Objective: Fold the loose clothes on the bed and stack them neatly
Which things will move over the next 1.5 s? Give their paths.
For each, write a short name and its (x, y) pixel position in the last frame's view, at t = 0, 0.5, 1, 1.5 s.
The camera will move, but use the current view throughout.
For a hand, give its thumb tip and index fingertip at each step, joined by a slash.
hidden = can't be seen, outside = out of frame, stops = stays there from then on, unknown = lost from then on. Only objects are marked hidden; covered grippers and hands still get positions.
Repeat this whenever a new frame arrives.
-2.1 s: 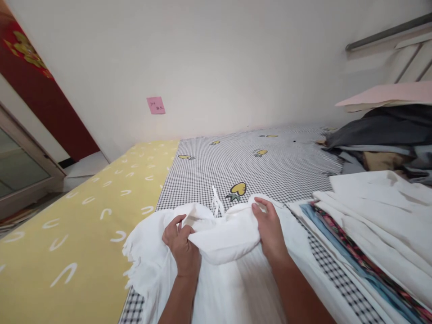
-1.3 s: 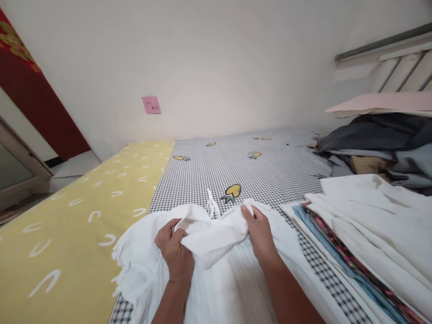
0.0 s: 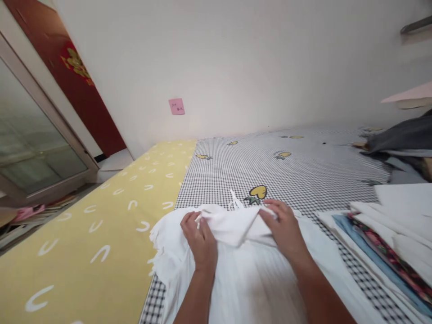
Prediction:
white short-sleeved blouse: (246, 274) (245, 270) (243, 269) (243, 265)
left hand: (199, 223)/(200, 217) (222, 222)/(229, 213) (227, 224)/(231, 213) (211, 218)/(211, 209)
right hand: (260, 212)/(261, 212) (260, 215)/(259, 212) (263, 213)/(253, 200) (272, 214)/(268, 206)

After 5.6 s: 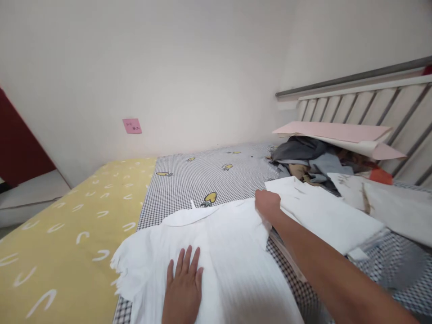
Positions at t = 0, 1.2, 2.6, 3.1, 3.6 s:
white short-sleeved blouse: (213, 265) (218, 308) hidden (189, 312) outside
right hand: (258, 197)/(257, 197) outside/(299, 315) unknown

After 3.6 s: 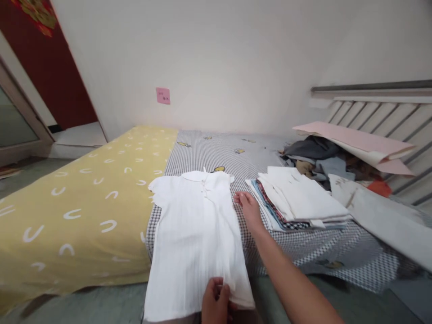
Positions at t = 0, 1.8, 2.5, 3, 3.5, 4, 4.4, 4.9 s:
white short-sleeved blouse: (196, 234) (189, 220) (194, 211) (205, 211) (207, 234) (212, 230) stops
left hand: (229, 280)/(225, 286) (165, 223)/(167, 223) (180, 183)/(181, 181) (202, 211)/(205, 198) (154, 297)/(146, 272) (180, 298)/(188, 281) outside (176, 304)/(175, 314)
right hand: (240, 193)/(235, 194) (204, 192)/(204, 186) (204, 191)/(204, 185) (205, 192)/(204, 185) (217, 188)/(216, 180) (219, 275)/(210, 268) (210, 274)/(206, 263) (199, 288)/(203, 254)

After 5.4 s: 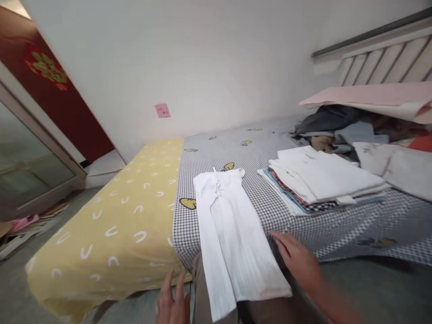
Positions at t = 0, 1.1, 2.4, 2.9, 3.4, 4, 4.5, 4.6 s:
white short-sleeved blouse: (233, 229) (226, 209) (220, 202) (217, 202) (219, 202) (223, 195) (219, 191) (218, 190)
left hand: (181, 289)/(184, 272) (212, 217)/(215, 221) (203, 196)/(196, 195) (198, 184)/(196, 175) (207, 188)/(203, 181) (202, 189)/(197, 184) (185, 212)/(184, 206) (186, 212)/(184, 206)
right hand: (279, 241)/(268, 233) (256, 212)/(256, 215) (207, 182)/(206, 178) (208, 183)/(207, 178) (213, 181)/(210, 175) (239, 177)/(237, 172) (229, 212)/(209, 198) (227, 212)/(208, 200)

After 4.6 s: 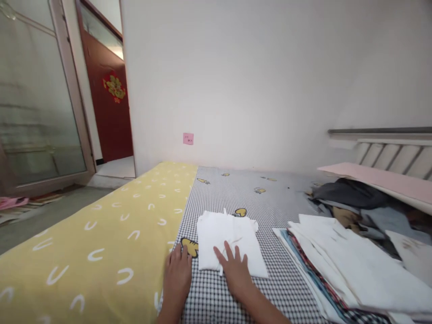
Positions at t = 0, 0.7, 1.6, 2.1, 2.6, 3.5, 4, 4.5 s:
white short-sleeved blouse: (228, 238) (234, 205) (250, 274) (248, 272) (253, 280) (240, 317) (238, 321) (243, 323)
left hand: (187, 256)/(186, 246) (186, 260)/(188, 248) (189, 255)/(185, 245) (211, 311)/(214, 312) (227, 306)/(223, 305) outside (197, 297)/(203, 310) unknown
right hand: (234, 274)/(215, 248) (237, 198)/(235, 197) (283, 317)/(273, 310) (293, 313)/(283, 310) (288, 319)/(286, 317) (290, 316)/(280, 298) outside (277, 309)/(266, 298)

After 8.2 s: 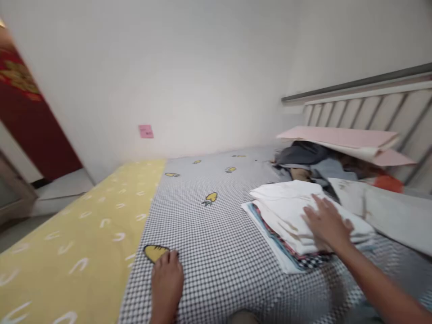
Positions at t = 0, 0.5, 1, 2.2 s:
left hand: (173, 262)/(175, 255) (168, 266)/(168, 254) (161, 270)/(158, 254) (164, 280)/(157, 259)
right hand: (303, 207)/(306, 196) (215, 263)/(216, 246) (216, 262)/(216, 242) (220, 260)/(225, 241)

